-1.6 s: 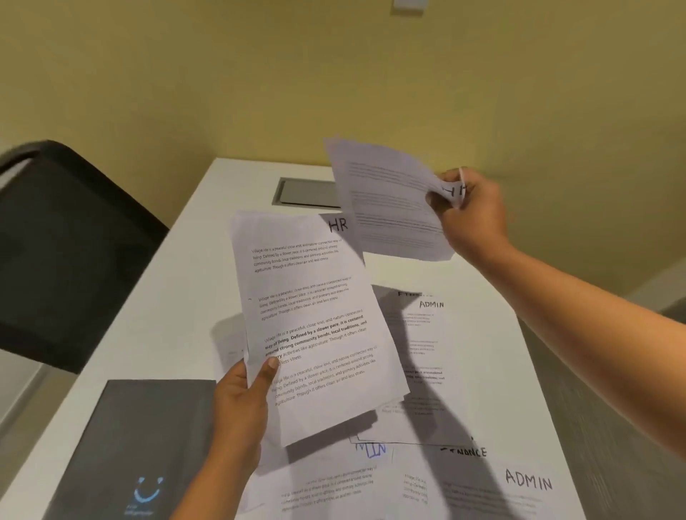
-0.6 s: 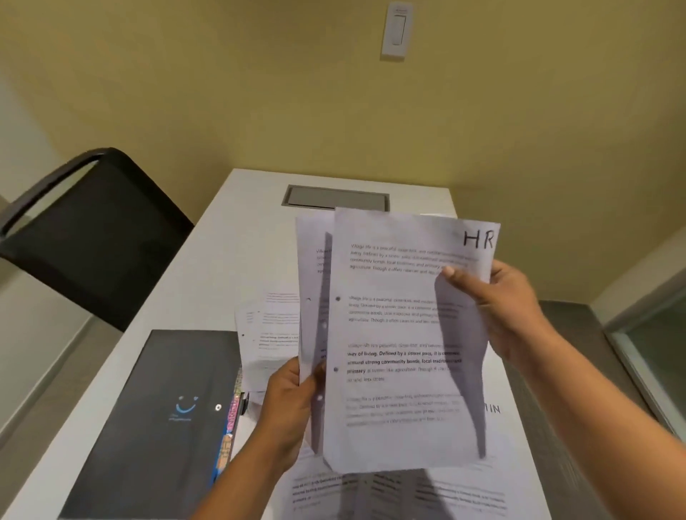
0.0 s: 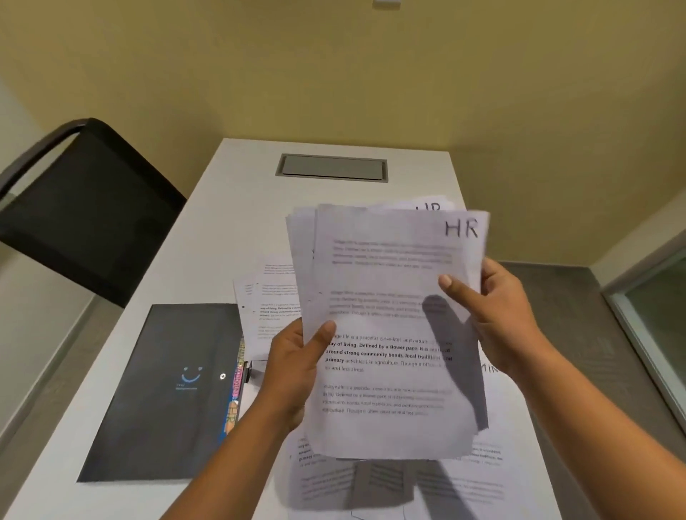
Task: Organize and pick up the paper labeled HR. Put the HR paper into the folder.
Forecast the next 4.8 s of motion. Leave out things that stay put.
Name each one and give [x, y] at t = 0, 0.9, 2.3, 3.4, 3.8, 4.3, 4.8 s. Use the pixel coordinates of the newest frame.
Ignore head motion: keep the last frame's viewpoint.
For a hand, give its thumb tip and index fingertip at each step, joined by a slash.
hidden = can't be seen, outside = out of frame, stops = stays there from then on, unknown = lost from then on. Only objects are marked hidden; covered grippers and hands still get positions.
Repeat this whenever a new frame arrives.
stack of papers labeled HR: [381, 327] [411, 327] [419, 335] [341, 387] [343, 395] [340, 397] [356, 400]
left hand: [333, 322]/[339, 312] [361, 349]/[363, 335] [366, 370]/[369, 357] [272, 378]/[274, 384] [208, 443]/[177, 404] [171, 458]/[171, 411] [174, 468]/[172, 410]
right hand: [440, 280]/[444, 258] [443, 347]/[445, 337] [452, 353]/[445, 351] [385, 413]/[381, 425] [379, 428]/[373, 428] [376, 430]/[371, 427] [390, 436]/[385, 431]

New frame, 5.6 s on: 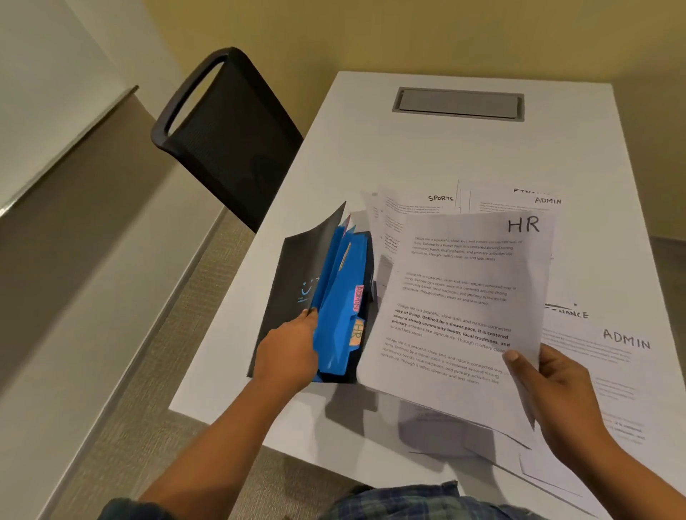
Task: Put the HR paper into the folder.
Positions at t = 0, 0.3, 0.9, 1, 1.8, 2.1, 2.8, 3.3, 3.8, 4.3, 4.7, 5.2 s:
stack of papers labeled HR: [459, 316] [454, 282] [462, 283] [462, 283] [434, 276] [405, 298] [387, 280] [360, 281] [338, 275] [335, 268] [348, 286] hidden
black smiley expanding folder: [316, 300] [323, 297] [320, 297] [318, 301] [314, 312] [311, 309] [320, 295] [312, 291] [313, 285] [316, 287] [320, 286] [312, 304]
left hand: [304, 345]/[311, 303] [316, 358]/[333, 310] [321, 346]/[323, 297] [322, 355]/[340, 304] [324, 371]/[327, 344] [337, 374]/[331, 339] [353, 338]/[342, 338] [322, 362]/[326, 311] [327, 355]/[322, 300] [355, 362]/[332, 307] [361, 365]/[335, 303] [340, 370]/[354, 312]
right hand: [509, 350]/[502, 340] [500, 317]/[492, 307] [510, 316]/[503, 309] [511, 315]/[503, 310] [482, 292]/[473, 282] [458, 305]/[447, 298] [429, 280]/[416, 275] [390, 269]/[379, 258] [336, 282]/[346, 296] [344, 307]/[349, 305] [355, 278]/[361, 257] [378, 285]/[368, 290]

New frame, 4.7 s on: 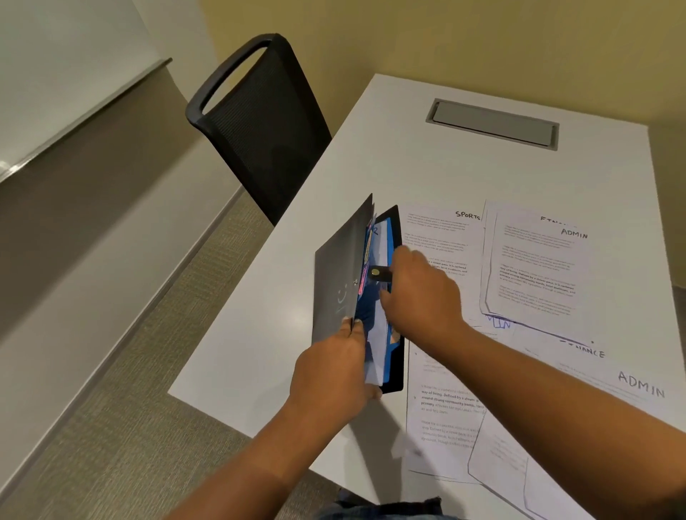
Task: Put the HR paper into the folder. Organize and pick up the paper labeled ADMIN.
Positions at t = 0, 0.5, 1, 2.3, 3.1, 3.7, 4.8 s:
black smiley expanding folder: [352, 292] [337, 309] [310, 312] stops
sheet labeled ADMIN in black: [611, 402] [611, 402] [611, 402] [611, 402] outside outside outside
sheet labeled ADMIN in black: [498, 461] [498, 461] [498, 461] [498, 461] [578, 436] [559, 407] [512, 372]
left hand: [384, 378]/[363, 310] [356, 379]/[378, 321] [325, 372]/[315, 336] [541, 434]/[498, 394] [525, 418]/[529, 418] [508, 397]/[505, 391] [480, 381]/[478, 373]
right hand: [386, 287]/[395, 267] [405, 297]/[394, 301] [383, 335]/[382, 331] [604, 510]/[609, 463] [645, 491]/[677, 501] [619, 497]/[670, 497] [667, 460]/[657, 453]

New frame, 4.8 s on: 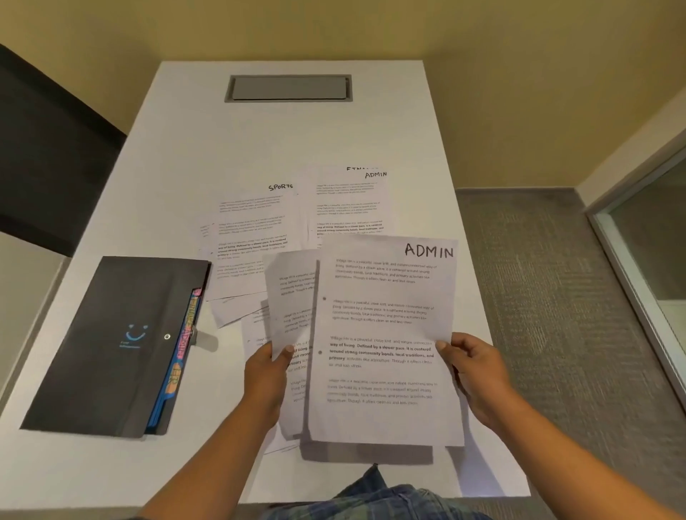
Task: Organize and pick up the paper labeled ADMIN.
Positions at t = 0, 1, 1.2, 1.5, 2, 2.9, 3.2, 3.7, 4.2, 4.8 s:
sheet labeled ADMIN in black: [386, 340] [357, 322] [350, 321] [339, 293] [307, 266] [269, 258] [262, 265] [267, 279] [260, 290] [234, 290]
sheet labeled ADMIN in black: [352, 209] [352, 209] [352, 209] [352, 209] [352, 209] [351, 215] [370, 222] [395, 247] [396, 228] [327, 294]
left hand: [292, 343]/[294, 336] [301, 335]/[305, 317] [301, 331]/[299, 314] [284, 300]/[287, 296] [254, 288]/[258, 280] [228, 283]/[231, 274] [221, 288]/[227, 280] [223, 305]/[226, 293] [213, 318]/[216, 309] [235, 324]/[232, 308]
right hand: [438, 345]/[432, 342] [373, 325]/[376, 307] [367, 327]/[371, 300] [380, 301]/[374, 298] [362, 260]/[358, 262] [374, 240]/[382, 241] [395, 249]/[400, 257] [439, 275]/[431, 277] [433, 262]/[432, 256] [374, 346]/[382, 327]

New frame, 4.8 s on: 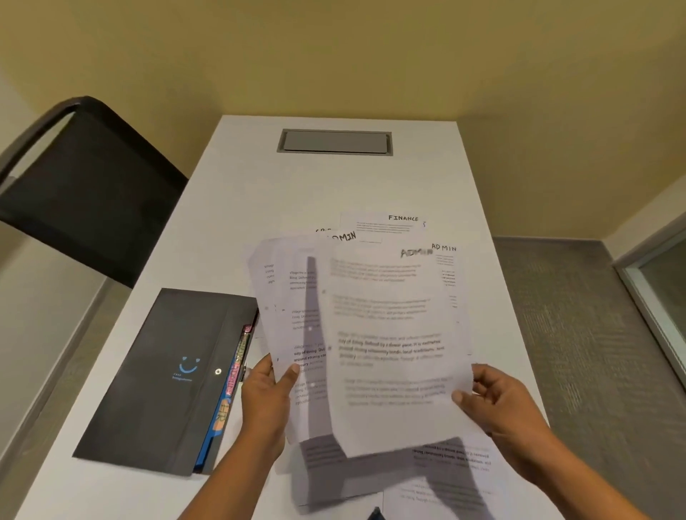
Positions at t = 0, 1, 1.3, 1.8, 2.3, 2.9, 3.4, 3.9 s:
sheet labeled ADMIN in black: [295, 332] [369, 236] [405, 270] hidden hidden hidden hidden hidden
sheet labeled ADMIN in black: [397, 345] [425, 345] [428, 348] [417, 336] [406, 306] [373, 267] [343, 266] [340, 263]
sheet labeled ADMIN with upside-down text: [452, 284] [452, 284] [452, 284] [452, 284] [452, 284] [452, 284] [452, 284] [403, 197]
left hand: [297, 367]/[295, 350] [372, 359]/[370, 342] [371, 362]/[366, 346] [369, 345]/[363, 329] [366, 332]/[361, 321] [340, 318]/[338, 311] [315, 320]/[316, 313] [312, 316]/[314, 308]
right hand: [449, 402]/[447, 381] [447, 365]/[443, 346] [439, 365]/[441, 345] [442, 351]/[441, 337] [433, 343]/[430, 335] [426, 287]/[430, 286] [427, 302]/[462, 304] [443, 309]/[451, 307]

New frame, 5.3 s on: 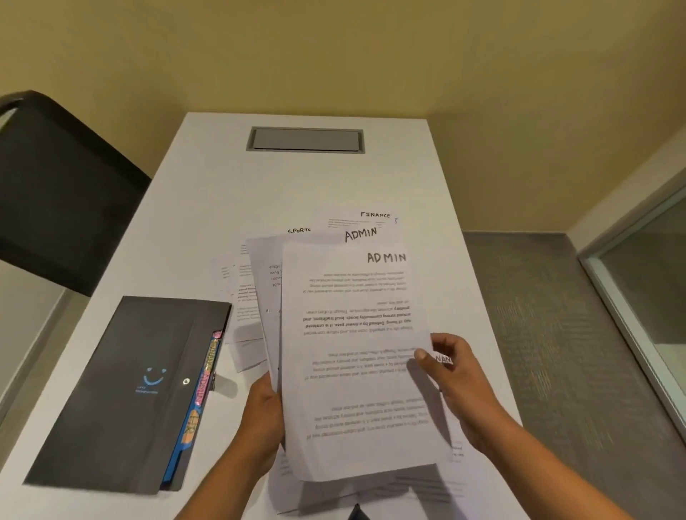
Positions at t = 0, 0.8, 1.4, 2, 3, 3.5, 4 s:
sheet labeled ADMIN in black: [268, 300] [362, 312] hidden hidden hidden hidden hidden
sheet labeled ADMIN with upside-down text: [362, 359] [295, 379] [260, 390] [348, 324] [385, 301] [425, 334] [447, 348]
sheet labeled ADMIN in blue: [311, 495] [311, 495] [311, 495] [311, 495] [311, 495] [325, 404] [311, 422]
left hand: [301, 370]/[312, 369] [307, 374]/[296, 352] [314, 386]/[312, 372] [338, 326]/[338, 315] [352, 345]/[345, 338] [302, 406]/[272, 404] [272, 396]/[275, 397]
right hand: [416, 345]/[422, 338] [404, 370]/[392, 359] [389, 395]/[388, 379] [427, 345]/[418, 337] [447, 341]/[440, 338] [472, 355]/[467, 349] [488, 363]/[487, 355]

